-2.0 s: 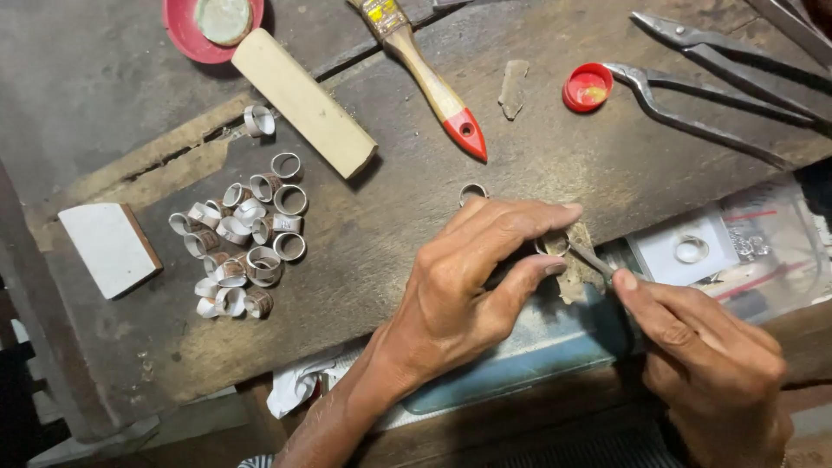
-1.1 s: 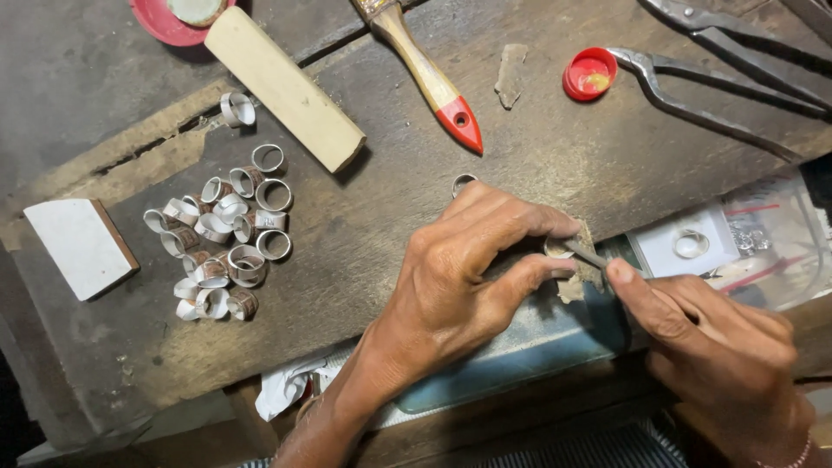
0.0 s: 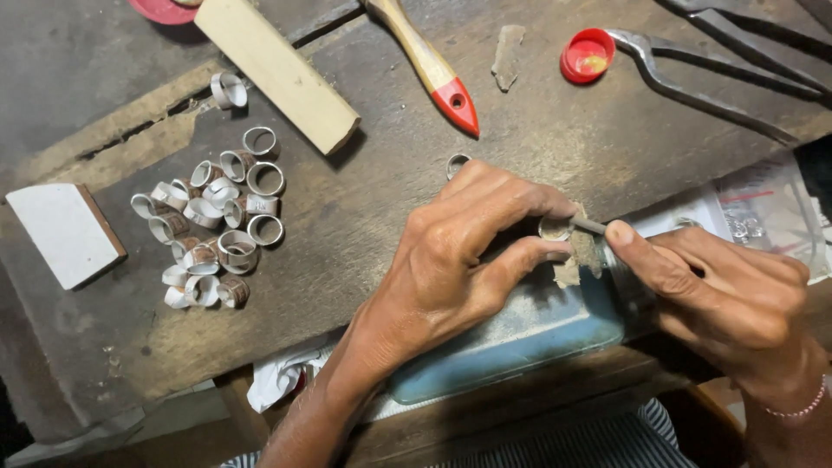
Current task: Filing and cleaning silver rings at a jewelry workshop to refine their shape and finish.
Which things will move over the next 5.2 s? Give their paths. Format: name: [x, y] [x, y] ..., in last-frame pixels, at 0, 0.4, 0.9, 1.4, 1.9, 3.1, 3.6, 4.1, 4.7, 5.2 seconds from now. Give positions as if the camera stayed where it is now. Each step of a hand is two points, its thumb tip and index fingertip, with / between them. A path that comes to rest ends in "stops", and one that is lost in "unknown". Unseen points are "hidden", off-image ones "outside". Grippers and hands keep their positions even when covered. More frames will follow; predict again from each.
right hand: [655, 253]/[621, 225] [679, 266]/[629, 239] [652, 266]/[618, 229] [646, 275]/[617, 229] [668, 297]/[617, 246] [673, 259]/[615, 233] [675, 277]/[621, 251] [672, 268]/[614, 237] [670, 269]/[614, 239] [657, 264]/[618, 241]

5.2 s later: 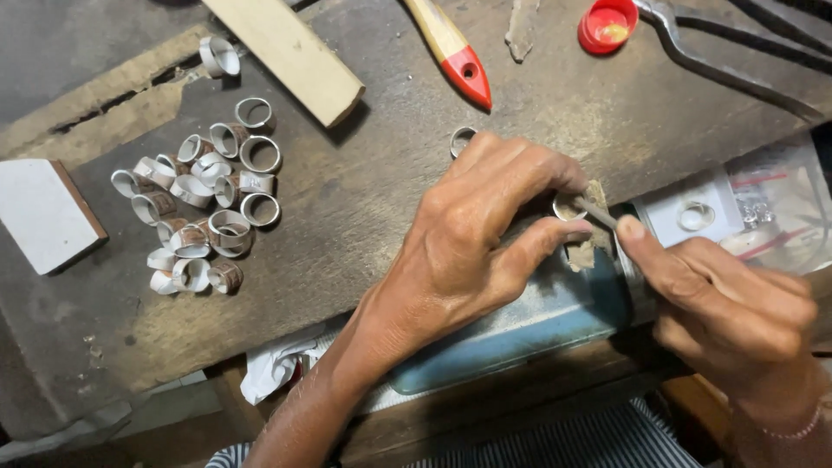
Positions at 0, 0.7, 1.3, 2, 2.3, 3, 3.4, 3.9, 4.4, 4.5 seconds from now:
right hand: [670, 249]/[632, 225] [686, 253]/[629, 221] [674, 251]/[633, 219] [695, 258]/[632, 224] [706, 262]/[636, 223] [658, 277]/[633, 236] [700, 281]/[629, 223] [682, 299]/[639, 239] [662, 288]/[626, 236] [696, 288]/[628, 230]

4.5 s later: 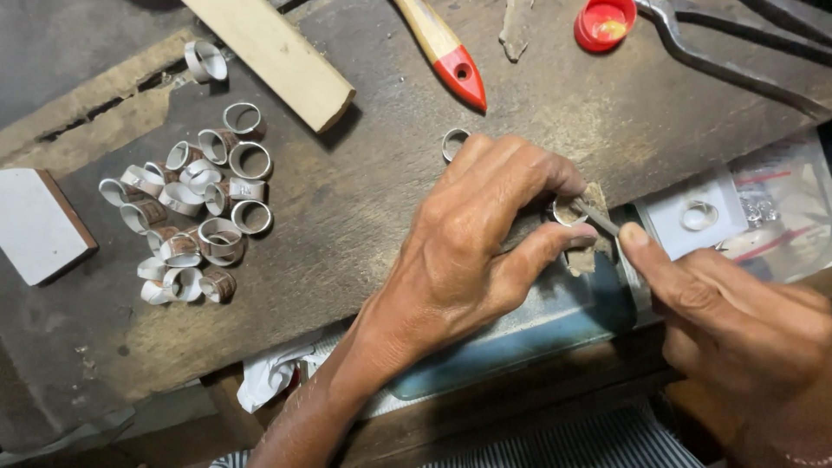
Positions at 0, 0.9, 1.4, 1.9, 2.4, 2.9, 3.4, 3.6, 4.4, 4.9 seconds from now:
silver ring: [569, 211] [570, 211] [571, 211] [569, 210] [567, 212] [587, 222] [532, 265] [521, 283] [496, 285] [473, 288]
small metal file: [603, 222] [604, 218] [605, 220] [612, 241] [608, 241] [614, 240] [612, 237] [586, 235] [579, 232] [579, 227]
left hand: [587, 228]/[567, 203] [593, 228]/[570, 203] [591, 230]/[571, 200] [592, 227]/[571, 201] [587, 228]/[574, 200] [595, 232]/[599, 194] [556, 291]/[533, 277] [533, 306]/[528, 295] [511, 313]/[499, 272] [500, 313]/[480, 260]
right hand: [702, 291]/[631, 233] [705, 293]/[633, 227] [685, 290]/[627, 235] [666, 281]/[632, 260] [631, 265]/[633, 237] [639, 265]/[643, 237] [631, 270]/[641, 241] [601, 255]/[608, 233] [610, 273]/[603, 234] [610, 277]/[604, 236]

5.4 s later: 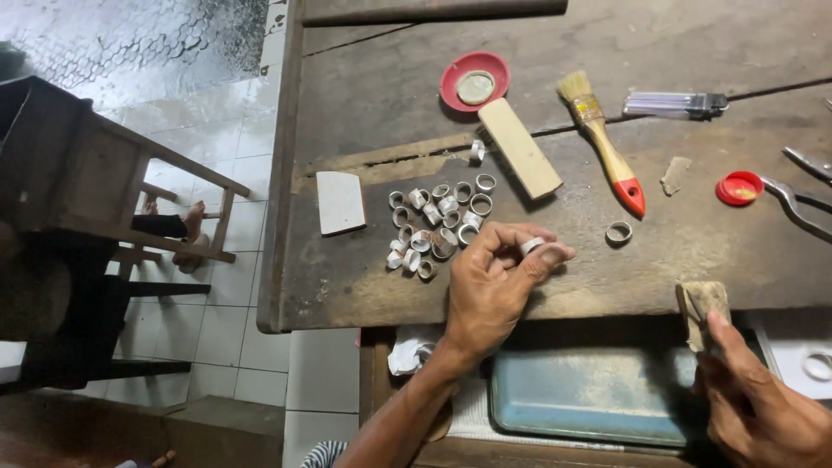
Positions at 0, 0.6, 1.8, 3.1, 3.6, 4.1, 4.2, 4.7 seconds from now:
silver ring: [532, 246] [544, 240] [593, 293] stops
small metal file: [701, 312] [702, 313] [616, 316] [617, 312] [623, 320] [624, 323] [623, 315] [623, 325]
left hand: [555, 257]/[545, 248] [558, 266]/[533, 234] [596, 306]/[602, 260] [587, 299]/[605, 274] [592, 300]/[606, 276] [585, 297]/[602, 277] [586, 297]/[603, 276] [573, 294]/[599, 276]
right hand: [712, 358]/[711, 340] [717, 362]/[718, 320] [655, 388]/[638, 336] [667, 376]/[630, 323] [660, 381]/[638, 332] [658, 380]/[637, 336] [647, 372]/[637, 325] [662, 377]/[637, 335]

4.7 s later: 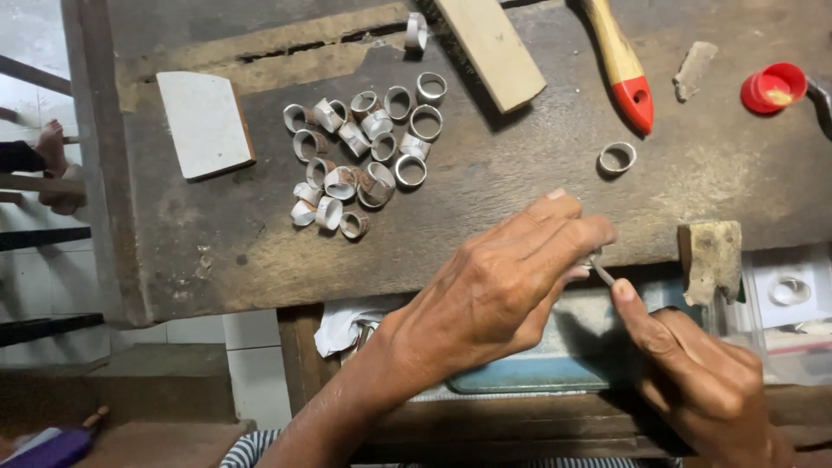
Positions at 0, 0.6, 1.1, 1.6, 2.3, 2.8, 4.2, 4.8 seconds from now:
left hand: [560, 256]/[606, 237] [547, 251]/[604, 241] [541, 260]/[604, 240] [545, 247]/[603, 241] [549, 249]/[602, 244] [546, 254]/[601, 246] [581, 248]/[608, 246] [576, 245]/[607, 249]
right hand: [645, 334]/[625, 291] [631, 337]/[625, 285] [632, 344]/[631, 289] [637, 334]/[632, 282] [631, 325]/[627, 271] [631, 326]/[623, 280] [623, 330]/[621, 282] [620, 343]/[619, 294]

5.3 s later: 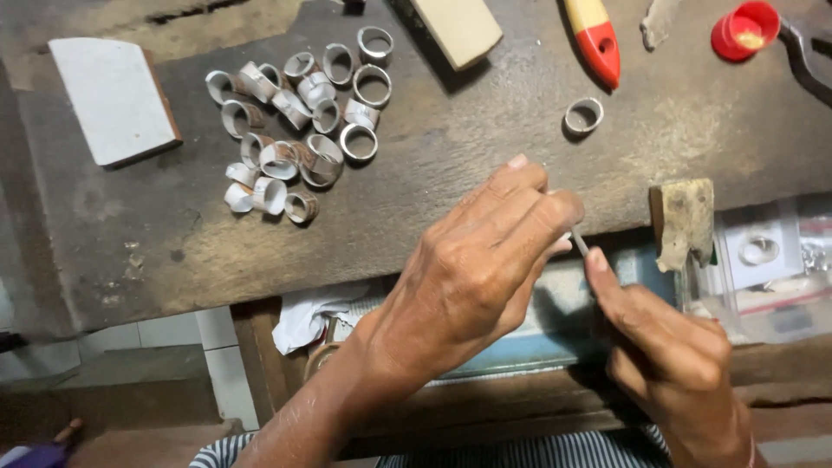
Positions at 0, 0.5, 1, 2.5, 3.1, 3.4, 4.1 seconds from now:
right hand: [601, 313]/[594, 263] [606, 295]/[606, 251] [619, 291]/[605, 254] [615, 297]/[598, 248] [603, 285]/[596, 239] [603, 286]/[602, 241] [611, 293]/[604, 250]

